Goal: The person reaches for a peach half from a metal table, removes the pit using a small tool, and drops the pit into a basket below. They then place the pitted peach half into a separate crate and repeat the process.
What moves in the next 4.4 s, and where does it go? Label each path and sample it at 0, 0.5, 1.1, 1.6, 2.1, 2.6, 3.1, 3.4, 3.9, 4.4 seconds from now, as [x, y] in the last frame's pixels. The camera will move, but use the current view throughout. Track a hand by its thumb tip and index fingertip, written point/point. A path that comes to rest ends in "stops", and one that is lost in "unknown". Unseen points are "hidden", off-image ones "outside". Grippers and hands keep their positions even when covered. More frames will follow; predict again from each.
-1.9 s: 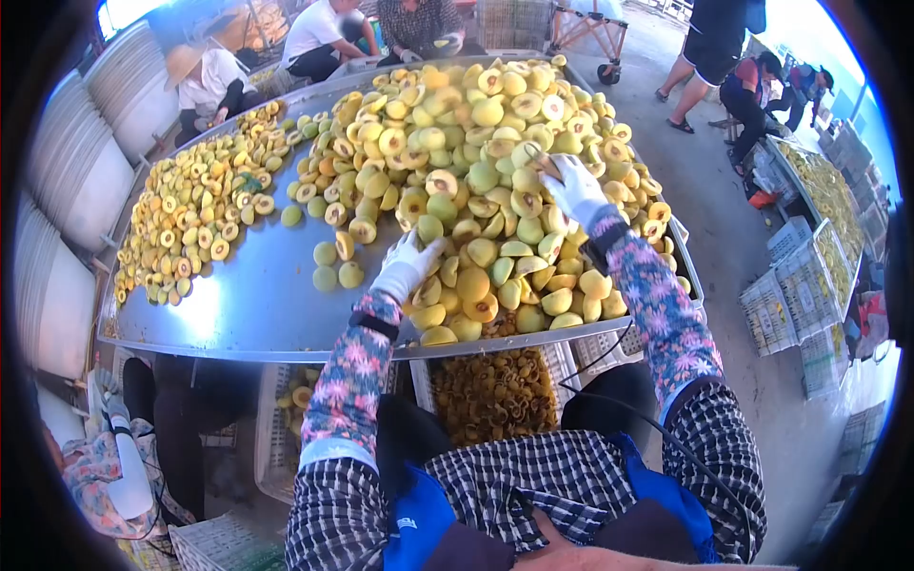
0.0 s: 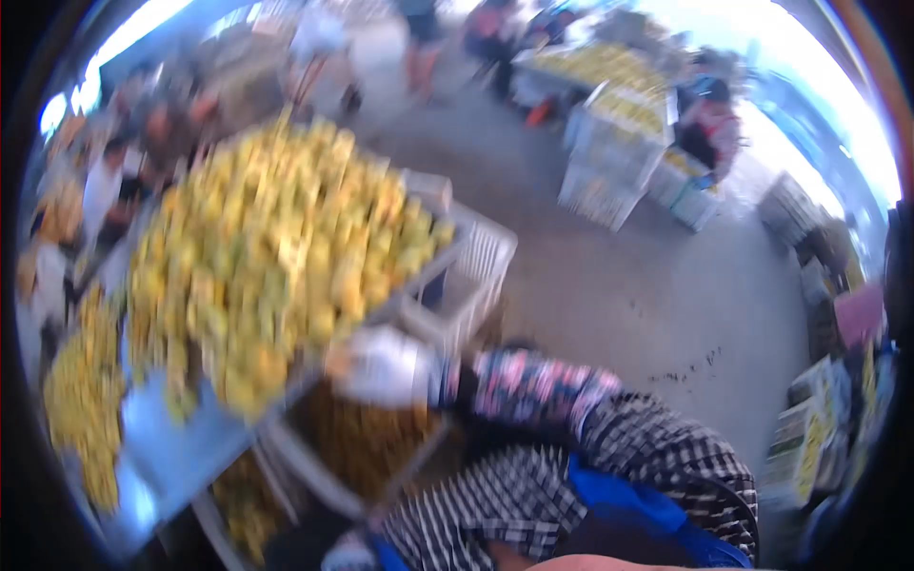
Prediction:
wooden-handled pitting tool: [340, 360] [339, 317] [323, 316] [352, 333] [340, 386] [306, 425] [319, 429] [326, 436] [333, 429] [327, 420]
yellow peach half: hidden hidden hidden hidden [205, 396] [291, 425] [294, 431] [301, 433] [303, 432] [301, 420]
left hand: [474, 455]/[478, 446] [462, 470]/[466, 462] [465, 464]/[468, 453] [232, 392]/[216, 386] [209, 390]/[188, 396] [244, 430]/[261, 396] [258, 439]/[255, 411] [248, 437]/[276, 419] [258, 425]/[286, 418] [246, 422]/[270, 393]
right hand: [348, 383]/[332, 365] [324, 311]/[318, 304] [326, 346]/[322, 331] [358, 357]/[345, 340] [346, 408]/[334, 390] [321, 444]/[297, 415] [341, 444]/[330, 422] [345, 456]/[343, 438] [352, 445]/[347, 426] [347, 445]/[344, 424]

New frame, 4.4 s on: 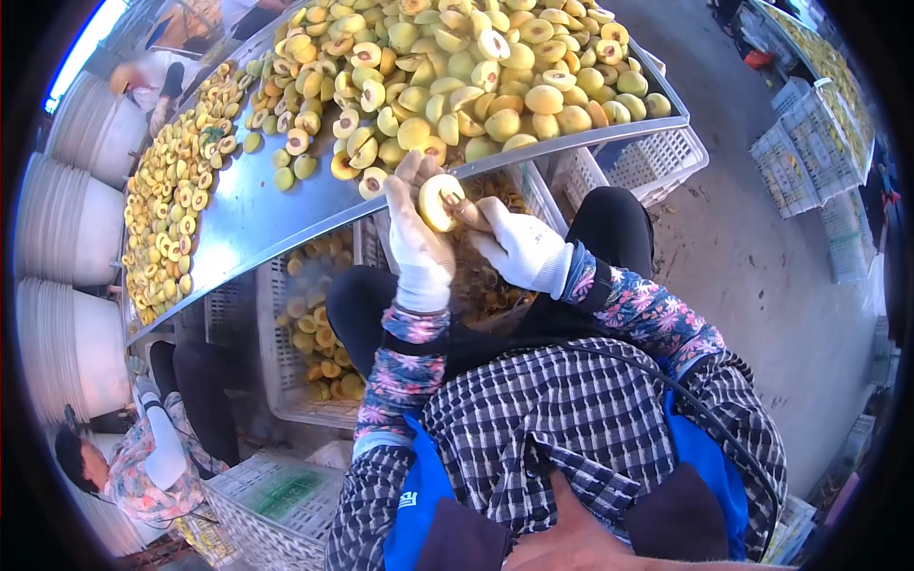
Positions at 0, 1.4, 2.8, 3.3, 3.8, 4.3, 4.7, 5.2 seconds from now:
wooden-handled pitting tool: [467, 213] [477, 240] [541, 260] [478, 248] [489, 241] [481, 270] [512, 233] [495, 246]
yellow peach half: [440, 201] [457, 215] [532, 233] [465, 223] [419, 224] [421, 220] [332, 240] hidden
left hand: [378, 181]/[418, 163] [420, 201]/[445, 195] [519, 194]/[530, 206] [432, 190]/[452, 196] [376, 197]/[399, 200] [381, 195]/[401, 195] [305, 214]/[319, 215] [389, 177]/[367, 183]
right hand: [475, 247]/[483, 224] [484, 267]/[491, 250] [543, 284]/[548, 283] [475, 270]/[482, 261] [494, 265]/[497, 248] [497, 290]/[503, 271] [525, 252]/[534, 235] [511, 266]/[520, 246]

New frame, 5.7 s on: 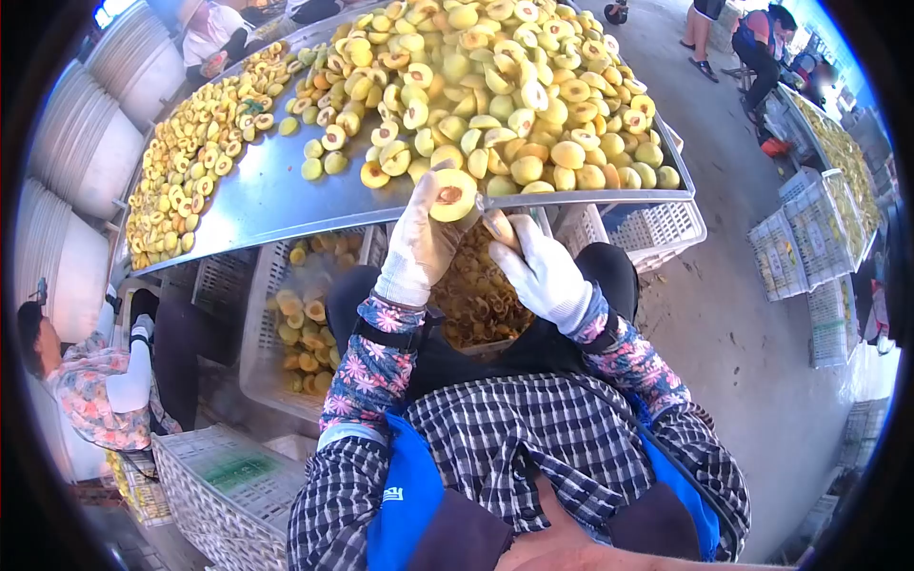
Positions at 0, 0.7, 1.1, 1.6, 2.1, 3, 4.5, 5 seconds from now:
wooden-handled pitting tool: [497, 224] [493, 240] [510, 229] [495, 250] [498, 247] [492, 268] [509, 246] [488, 227]
yellow peach half: [451, 196] [476, 219] [478, 216] [475, 234] [490, 222] [489, 241] hidden hidden
yellow peach half: [434, 193] [434, 193] [434, 193] [434, 193] [434, 193] [434, 193] [429, 176] [467, 205]
left hand: [432, 178]/[449, 165] [446, 190]/[471, 195] [452, 204]/[472, 182] [440, 208]/[478, 205] [467, 216]/[480, 196] [486, 207]/[495, 221] [400, 165]/[426, 152] [433, 182]/[466, 173]
right hand: [497, 251]/[508, 231] [491, 268]/[504, 251] [509, 256]/[523, 242] [497, 274]/[508, 250] [497, 268]/[506, 262] [508, 263]/[496, 293] [515, 267]/[519, 234] [491, 246]/[498, 211]

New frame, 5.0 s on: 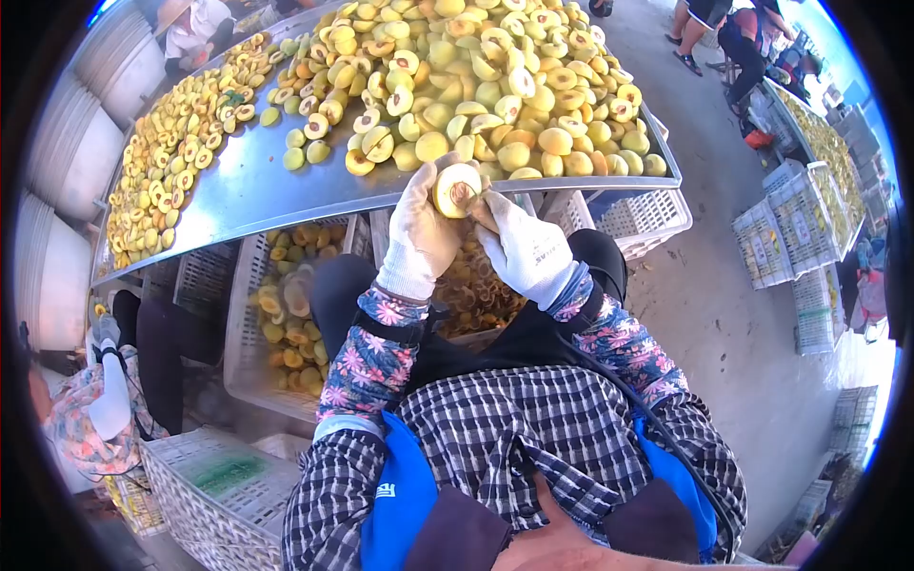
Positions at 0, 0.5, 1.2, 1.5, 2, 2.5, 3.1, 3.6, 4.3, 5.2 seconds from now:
wooden-handled pitting tool: [480, 211] [488, 222] [484, 231] [484, 244] [486, 248] [501, 277] [506, 245] [481, 202] [482, 219] [500, 242]
yellow peach half: [457, 190] [460, 210] [470, 204] [475, 220] [480, 222] [292, 197] hidden hidden hidden hidden
yellow peach half: [450, 167] [450, 167] [450, 167] [450, 167] [450, 167] [450, 167] [434, 153] [453, 183] [463, 189] [493, 215]
left hand: [423, 165]/[456, 157] [442, 180]/[475, 185] [436, 187]/[463, 174] [453, 176]/[480, 202] [461, 182]/[480, 201] [307, 194]/[297, 195] [447, 149]/[433, 145] [421, 160]/[456, 150] [435, 174]/[462, 172] [482, 179]/[497, 194]
right hand: [483, 231]/[490, 194] [493, 245]/[492, 209] [484, 263]/[491, 240] [483, 260]/[481, 260] [494, 251]/[479, 275] [511, 296]/[500, 273] [511, 264]/[511, 226] [482, 226]/[493, 195] [481, 238]/[482, 244] [512, 243]/[496, 273]

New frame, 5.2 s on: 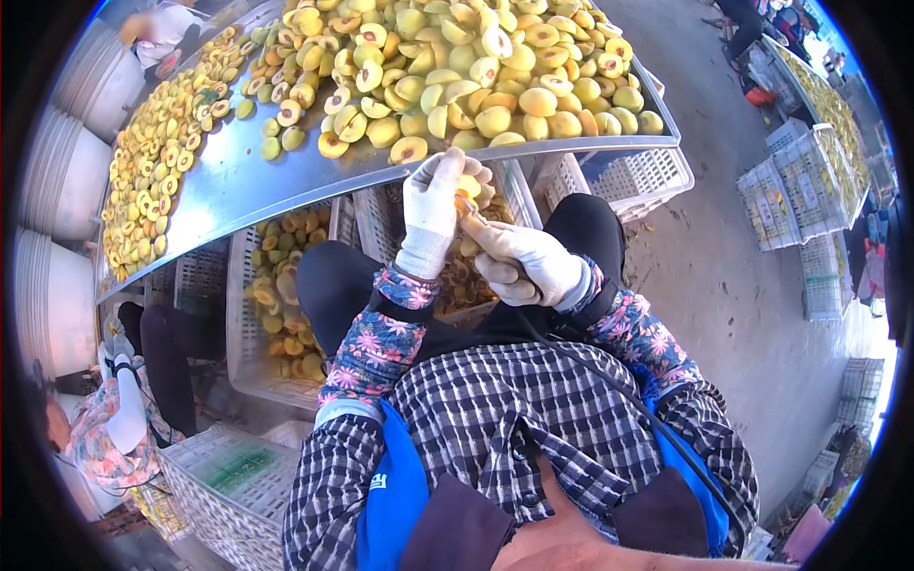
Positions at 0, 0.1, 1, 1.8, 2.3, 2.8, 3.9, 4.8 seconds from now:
wooden-handled pitting tool: [474, 220] [484, 218] [493, 210] [436, 164] [435, 172] [488, 236] [455, 210] [504, 253]
yellow peach half: [408, 151] [408, 151] [419, 146] [411, 142] [430, 148] [443, 155] [437, 175] hidden
left hand: [452, 152]/[472, 165] [448, 144]/[473, 156] [429, 147]/[403, 140] [352, 107]/[408, 109] [387, 104]/[428, 122] [408, 114]/[440, 128] [397, 131]/[437, 151] [330, 144]/[312, 141]
right hand: [487, 220]/[473, 253] [491, 223]/[479, 254] [499, 229]/[509, 217] [443, 188]/[451, 163] [449, 181]/[447, 203] [494, 257]/[505, 252] [456, 232]/[466, 229] [508, 269]/[516, 255]

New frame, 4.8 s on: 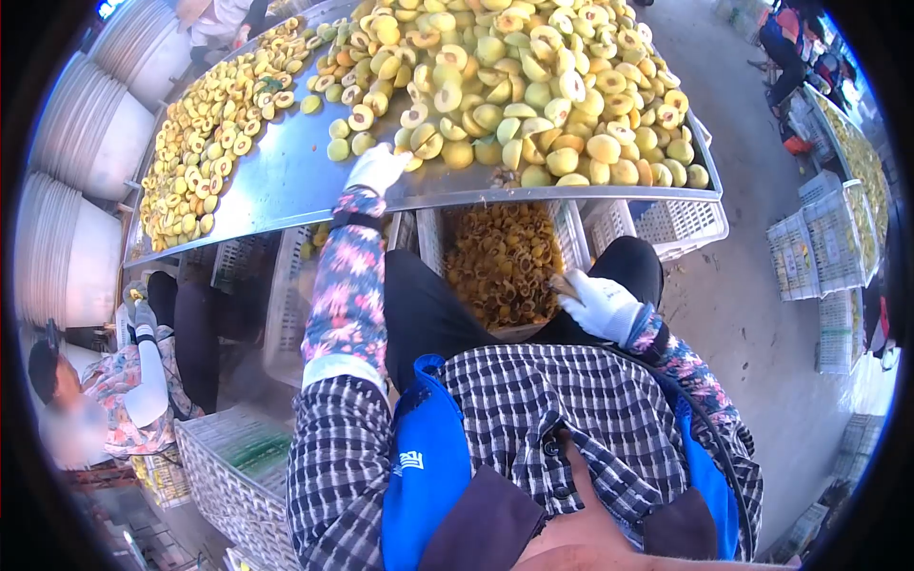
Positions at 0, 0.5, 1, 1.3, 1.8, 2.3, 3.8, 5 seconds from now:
wooden-handled pitting tool: [563, 285] [538, 235] [516, 182] [521, 203] [533, 205] [539, 211] [550, 227] [536, 203]
yellow peach half: [404, 160] [393, 147] [496, 169] [504, 189] [518, 188] [529, 186] hidden hidden
yellow peach half: hidden hidden hidden hidden hidden hidden [421, 135] [523, 185]
left hand: [406, 159]/[386, 151] [393, 143]/[400, 125] [457, 138]/[491, 139] [476, 143]/[507, 157] [516, 148]/[533, 167] [522, 149]/[541, 167] [455, 159]/[428, 133] [483, 161]/[509, 161]
right hand: [565, 301]/[572, 288] [541, 254]/[538, 221] [516, 207]/[530, 186] [524, 226]/[530, 196] [539, 224]/[548, 204] [543, 224]/[538, 218] [553, 246]/[550, 237] [535, 227]/[548, 209]

